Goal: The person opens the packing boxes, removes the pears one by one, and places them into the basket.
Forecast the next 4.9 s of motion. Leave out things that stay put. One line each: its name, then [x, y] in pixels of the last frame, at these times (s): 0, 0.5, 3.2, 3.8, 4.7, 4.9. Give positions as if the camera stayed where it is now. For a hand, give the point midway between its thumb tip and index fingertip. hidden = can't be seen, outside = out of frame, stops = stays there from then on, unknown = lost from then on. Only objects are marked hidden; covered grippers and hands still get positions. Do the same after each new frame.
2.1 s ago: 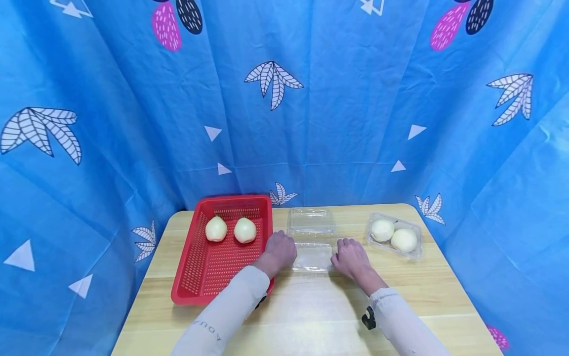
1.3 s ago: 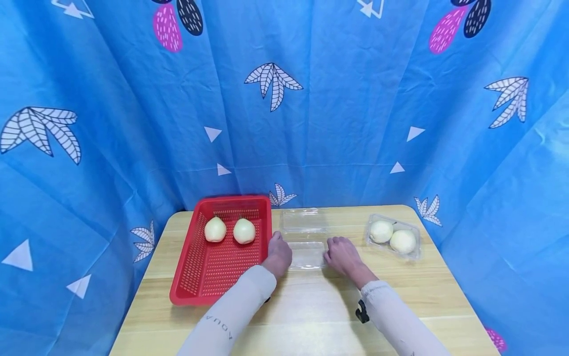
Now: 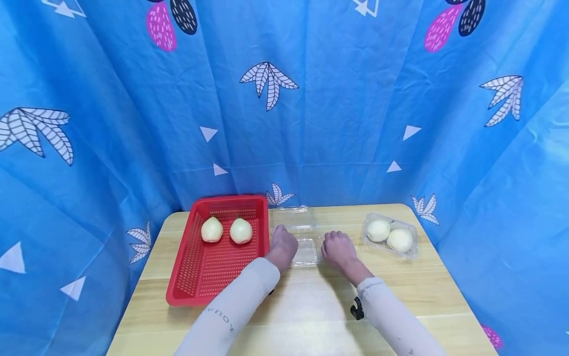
clear plastic clamshell box with two pears: [389, 236] [389, 236] [383, 241] [380, 251] [370, 266] [368, 267]
left hand: [282, 250] [313, 241] [354, 251] [353, 261] [341, 266] [338, 269]
right hand: [324, 244] [349, 242] [409, 250] [409, 256] unknown

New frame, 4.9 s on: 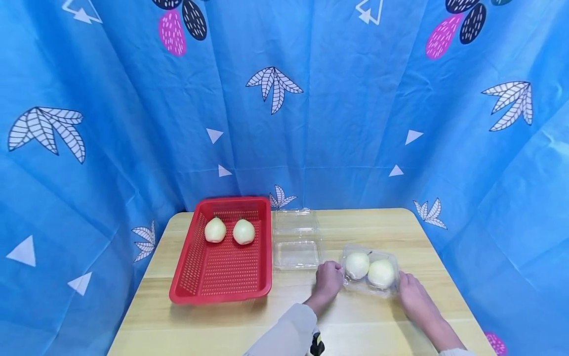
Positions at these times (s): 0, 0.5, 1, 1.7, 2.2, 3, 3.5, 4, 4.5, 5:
clear plastic clamshell box with two pears: [370, 270] [364, 277] [358, 283] [358, 283] [360, 280] [361, 279] [363, 277] [365, 275] stops
left hand: [340, 271] [333, 283] [328, 289] [328, 290] [332, 287] [333, 285] [338, 286] [341, 286] stops
right hand: [399, 278] [392, 283] [387, 289] [387, 285] [390, 280] [391, 278] [392, 275] [395, 271] [398, 272] [392, 280]

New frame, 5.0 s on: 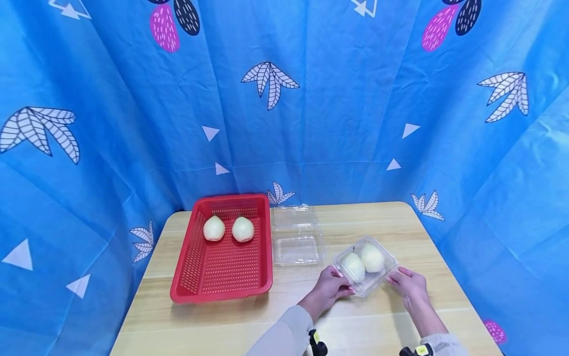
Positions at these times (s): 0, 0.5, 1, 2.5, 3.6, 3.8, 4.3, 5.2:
right hand: [391, 273] [381, 278] [376, 279] [367, 287] [366, 285] [366, 284] [364, 282] [391, 273]

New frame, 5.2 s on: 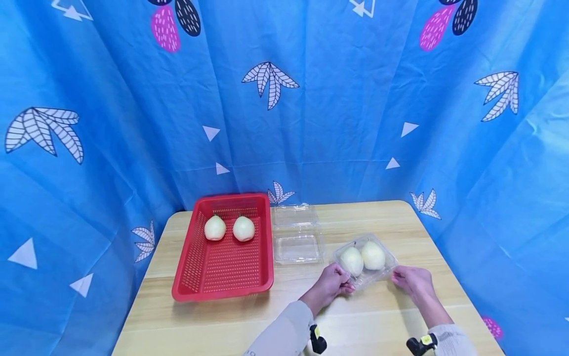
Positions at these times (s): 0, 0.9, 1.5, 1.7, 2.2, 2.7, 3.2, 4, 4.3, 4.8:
clear plastic clamshell box with two pears: [365, 261] [364, 259] [364, 258] [362, 256] [360, 253] stops
left hand: [346, 278] [342, 273] [336, 268] [338, 267] [346, 269] stops
right hand: [391, 271] [394, 274] [387, 285] [378, 287] [364, 286] [358, 284] [357, 283] [368, 276] stops

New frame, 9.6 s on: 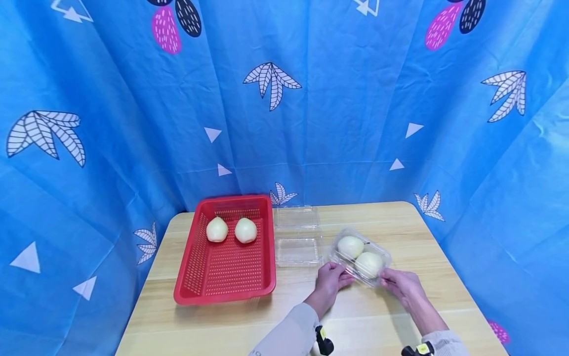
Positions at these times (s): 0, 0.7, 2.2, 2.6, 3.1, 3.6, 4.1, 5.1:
clear plastic clamshell box with two pears: [360, 257] [361, 258] [362, 250] [361, 248] [360, 247] [358, 246] stops
right hand: [377, 275] [386, 266] [390, 235] [389, 229] [384, 226] [379, 227] [376, 231] [373, 232]

